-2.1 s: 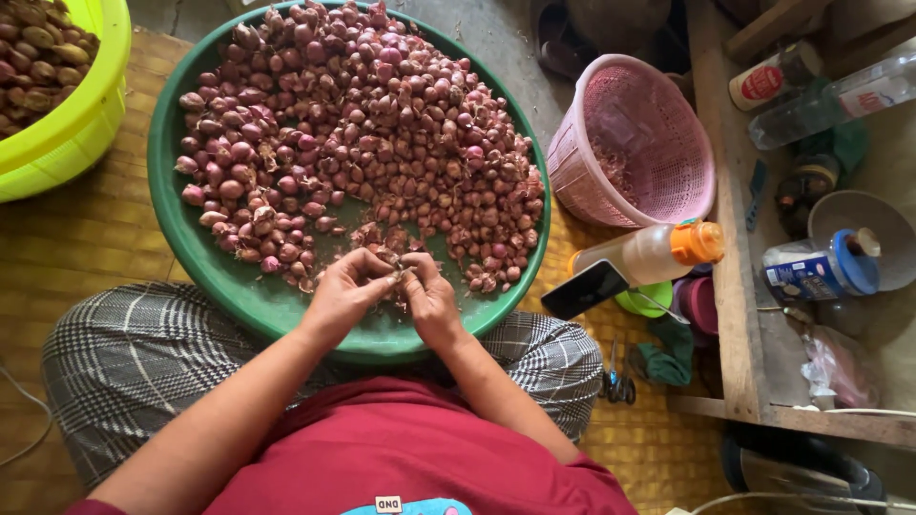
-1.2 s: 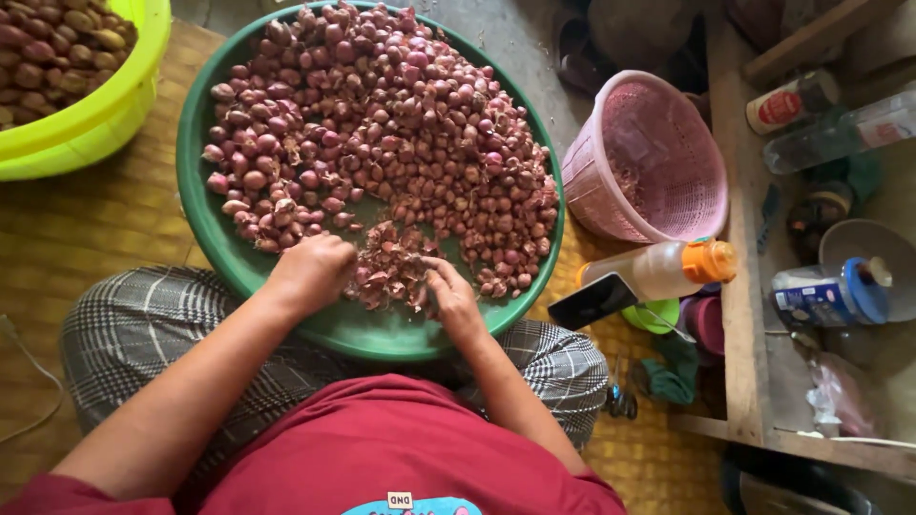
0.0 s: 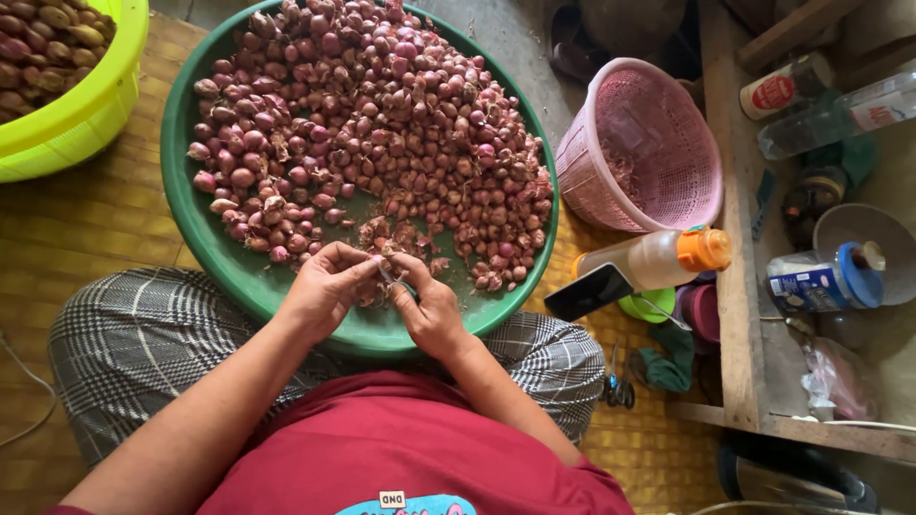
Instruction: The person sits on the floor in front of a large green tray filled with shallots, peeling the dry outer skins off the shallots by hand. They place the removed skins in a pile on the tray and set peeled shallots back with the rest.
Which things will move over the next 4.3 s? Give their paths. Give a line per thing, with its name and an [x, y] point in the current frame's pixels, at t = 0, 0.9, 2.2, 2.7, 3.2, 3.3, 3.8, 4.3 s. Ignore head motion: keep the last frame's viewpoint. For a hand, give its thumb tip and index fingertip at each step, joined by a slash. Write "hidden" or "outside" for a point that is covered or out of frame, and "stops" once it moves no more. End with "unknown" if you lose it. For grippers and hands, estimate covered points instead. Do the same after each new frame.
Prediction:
small knife with teal handle: [399, 280] [408, 285] [405, 282] [415, 266] [410, 274] [410, 281] [411, 265] [406, 274]
red shallot: [382, 266] [391, 292] [395, 285] hidden hidden hidden hidden hidden
left hand: [368, 261]/[368, 255] [383, 282]/[384, 279] [384, 285]/[382, 280] [324, 216]/[331, 203] [383, 266]/[384, 259] [386, 270]/[385, 266] [375, 253]/[376, 258] [384, 260]/[383, 260]
right hand: [395, 288]/[394, 255] [388, 290]/[389, 280] [403, 286]/[399, 279] [414, 269]/[405, 259] [386, 280]/[395, 265] [391, 279]/[397, 272] [414, 277]/[404, 249] [406, 282]/[400, 256]

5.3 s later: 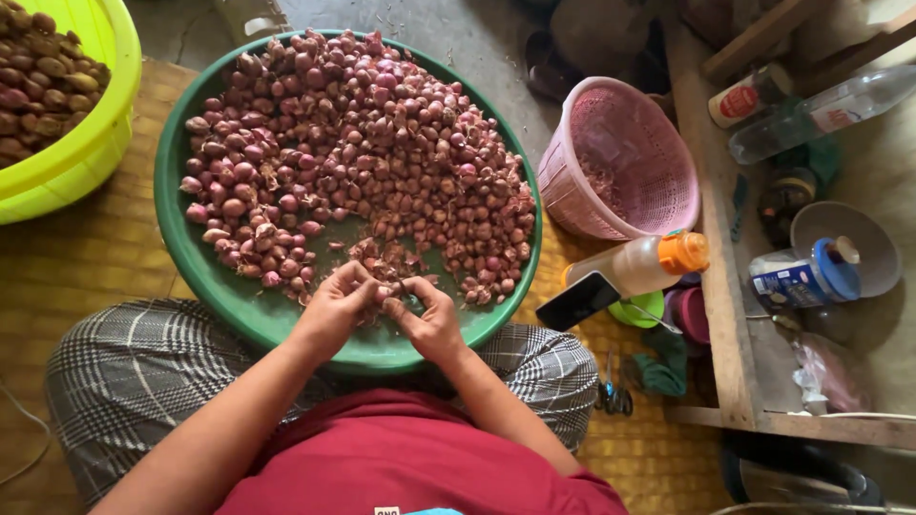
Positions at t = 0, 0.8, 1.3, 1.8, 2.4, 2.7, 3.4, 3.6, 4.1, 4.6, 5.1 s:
small knife with teal handle: [406, 296] [415, 293] [417, 284] [433, 280] [433, 280] [444, 275] [436, 280] [430, 285] [399, 291] [415, 288] [403, 290]
red shallot: [384, 293] [394, 302] [382, 300] [398, 301] [367, 281] hidden hidden hidden hidden hidden hidden
left hand: [376, 281]/[374, 289] [398, 315]/[388, 288] [391, 309]/[382, 288] [389, 305]/[393, 296] [372, 284]/[363, 268] [221, 159]/[205, 137] [120, 114]/[129, 127] [270, 212]/[257, 226] [363, 284]/[363, 279] [370, 282]/[373, 278] [173, 181]/[194, 169]
right hand: [386, 304]/[387, 293] [395, 296]/[395, 292] [394, 295]/[402, 277] [409, 285]/[413, 274] [415, 282]/[417, 262] [424, 281]/[424, 270] [417, 288]/[418, 277] [410, 289]/[409, 278] [381, 302]/[386, 283] [388, 298]/[395, 280] [385, 303]/[389, 269]

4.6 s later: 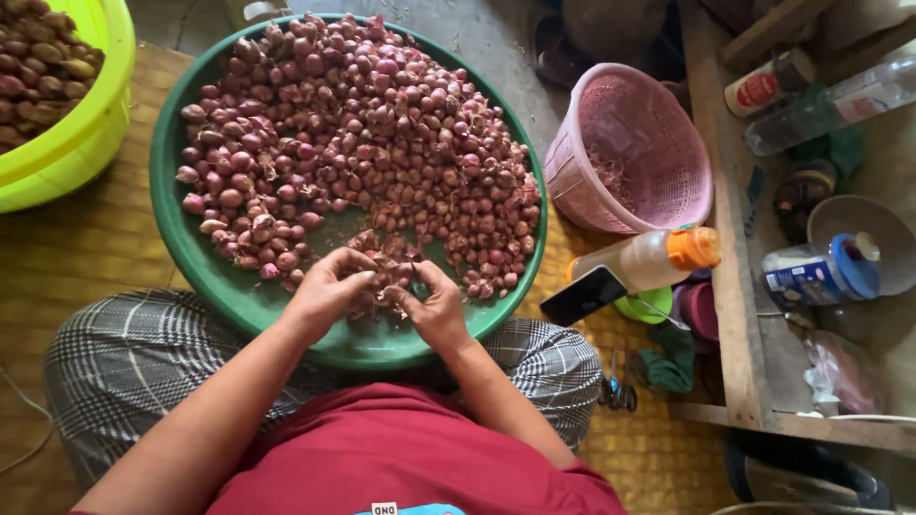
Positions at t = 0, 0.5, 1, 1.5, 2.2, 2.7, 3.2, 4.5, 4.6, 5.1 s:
small knife with teal handle: [417, 280] [404, 283] [386, 276] [412, 266] [395, 298] [395, 289] [396, 280] [363, 292] [366, 292] [401, 294]
red shallot: hidden hidden [366, 266] [379, 279] [374, 294] hidden hidden hidden hidden hidden
red shallot: hidden hidden hidden hidden hidden hidden [370, 280] [354, 292] [357, 294] [379, 293]
left hand: [372, 274]/[375, 269] [172, 170]/[193, 158] [346, 254]/[370, 245] [365, 277]/[371, 272] [370, 288]/[369, 290] [287, 254]/[279, 253] [358, 278]/[361, 273] [346, 293]/[348, 287] [351, 298]/[353, 291] [370, 293]/[374, 285]
right hand: [389, 291]/[396, 272] [386, 296]/[390, 261] [369, 285]/[373, 266] [403, 274]/[396, 253] [385, 307]/[381, 283] [598, 195]/[608, 169] [372, 285]/[373, 274] [369, 298]/[365, 281] [373, 297]/[369, 282] [381, 294]/[385, 289]

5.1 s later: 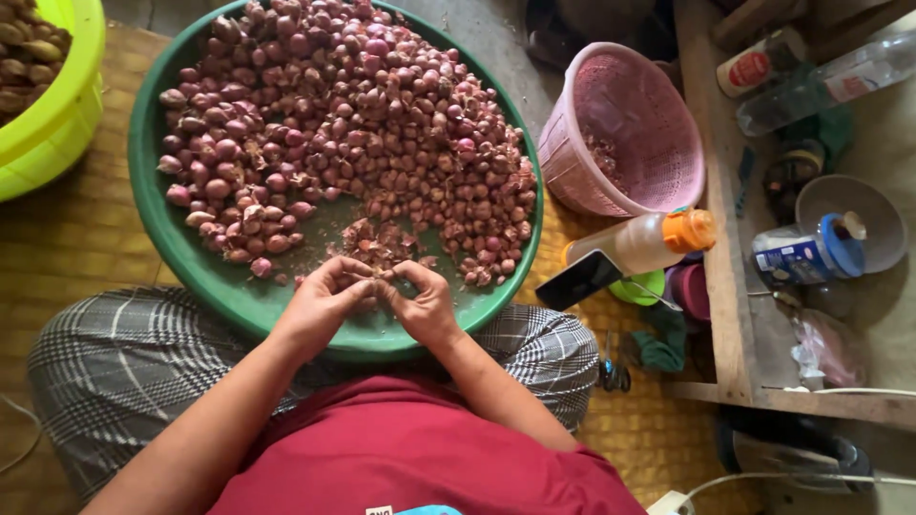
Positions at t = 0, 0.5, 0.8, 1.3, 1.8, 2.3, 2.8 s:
small knife with teal handle: [398, 283] [408, 273] [403, 270] [408, 268] [403, 259] [396, 266] [426, 234]
red shallot: hidden hidden hidden hidden [371, 258] [384, 263] [416, 234]
left hand: [366, 283]/[369, 274] [374, 281]/[378, 273] [365, 267]/[371, 272] [328, 232]/[333, 222] [362, 254]/[363, 240] [375, 262]/[374, 256] [417, 232]/[411, 228]
right hand: [377, 284]/[381, 279] [389, 272]/[392, 275] [382, 280]/[383, 282] [389, 280]/[389, 285] [384, 267]/[383, 251] [401, 272]/[390, 250] [427, 239]/[417, 227]

